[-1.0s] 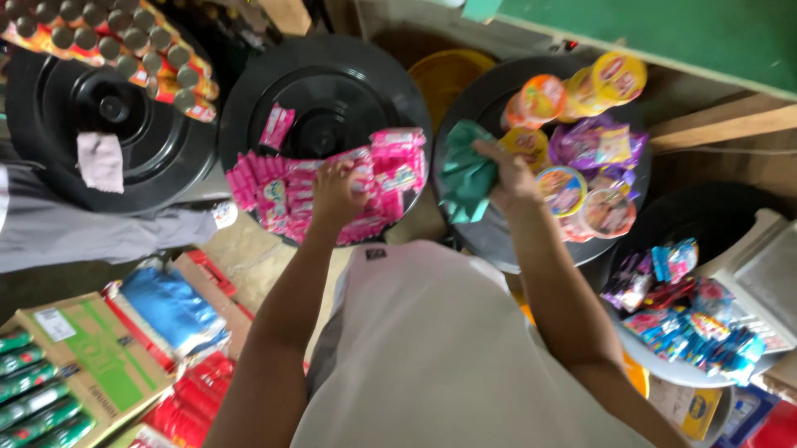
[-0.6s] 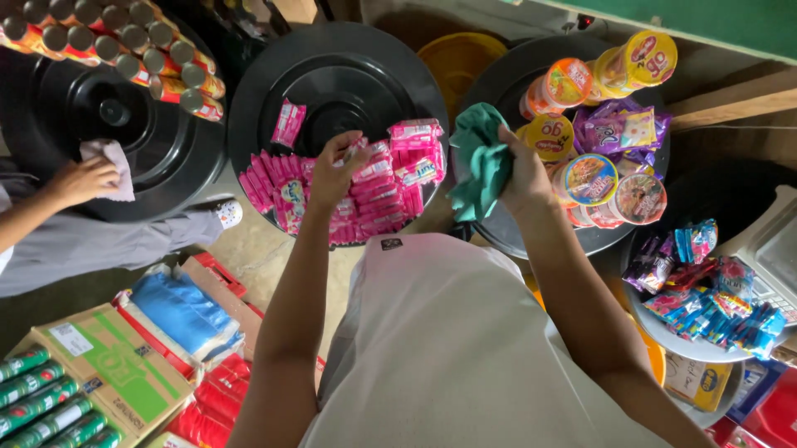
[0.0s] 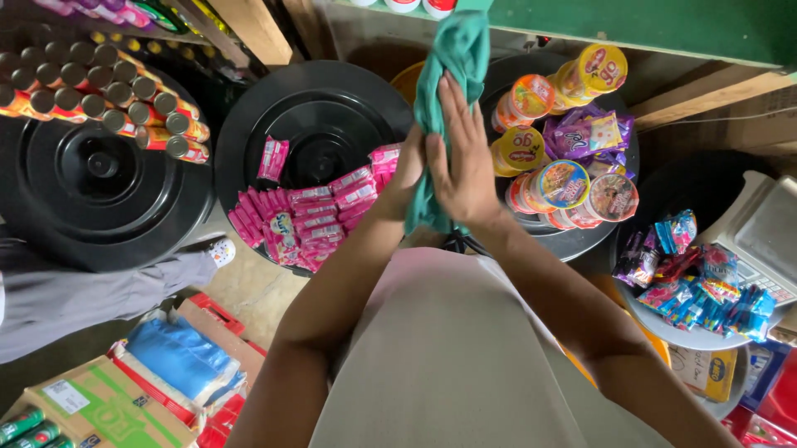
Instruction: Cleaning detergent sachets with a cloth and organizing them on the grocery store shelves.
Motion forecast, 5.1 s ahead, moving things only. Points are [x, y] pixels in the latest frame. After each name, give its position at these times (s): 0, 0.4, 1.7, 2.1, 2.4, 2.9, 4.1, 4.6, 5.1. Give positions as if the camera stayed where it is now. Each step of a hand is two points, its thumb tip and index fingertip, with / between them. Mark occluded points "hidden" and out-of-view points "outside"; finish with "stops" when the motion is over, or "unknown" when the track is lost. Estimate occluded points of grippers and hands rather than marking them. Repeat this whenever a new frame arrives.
teal cleaning cloth: [446, 106] [477, 122] [482, 108] [506, 166] [525, 151] [498, 145] [526, 200] [540, 91] [555, 68]
small bunch of pink detergent sachets: hidden hidden hidden [443, 92] [464, 109] hidden [468, 147] outside outside
left hand: [419, 111]/[446, 95] [453, 111]/[479, 91] [450, 111]/[475, 89] [419, 68]/[452, 41] [446, 85]/[461, 58] [442, 111]/[469, 90] [468, 117]/[477, 140] [523, 42]/[524, 26] [526, 62]/[523, 49]
right hand: [430, 147]/[437, 100] [473, 113]/[475, 67] [484, 114]/[484, 64] [540, 150]/[520, 131] [556, 146]/[540, 112] [462, 152]/[478, 94] [494, 156]/[500, 136] [544, 18]/[551, 11] [530, 17]/outside

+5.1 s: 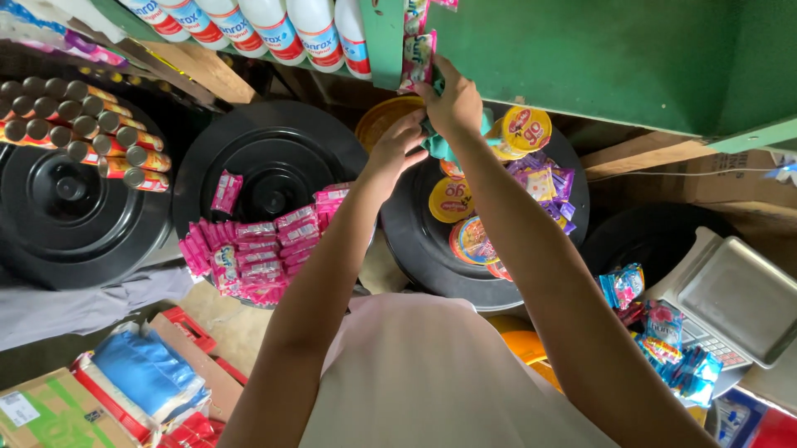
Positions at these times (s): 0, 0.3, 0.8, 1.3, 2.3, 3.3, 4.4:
teal cleaning cloth: [446, 134] [443, 137] [479, 137] [468, 90] [466, 107] [472, 86] [480, 105]
small bunch of pink detergent sachets: [417, 61] [421, 64] [447, 55] outside outside outside outside
pink Surf detergent sachet: [415, 15] [415, 15] [415, 15] [415, 15] hidden outside [469, 10]
left hand: [415, 128]/[420, 113] [411, 135]/[418, 124] [433, 118]/[435, 90] [430, 105]/[428, 73] [455, 21]/outside [435, 35]/outside [463, 38]/outside
right hand: [415, 88]/[436, 55] [407, 89]/[439, 51] [442, 95]/[449, 55] [427, 33]/[444, 3] [452, 33]/outside [466, 29]/outside [466, 30]/[481, 8]

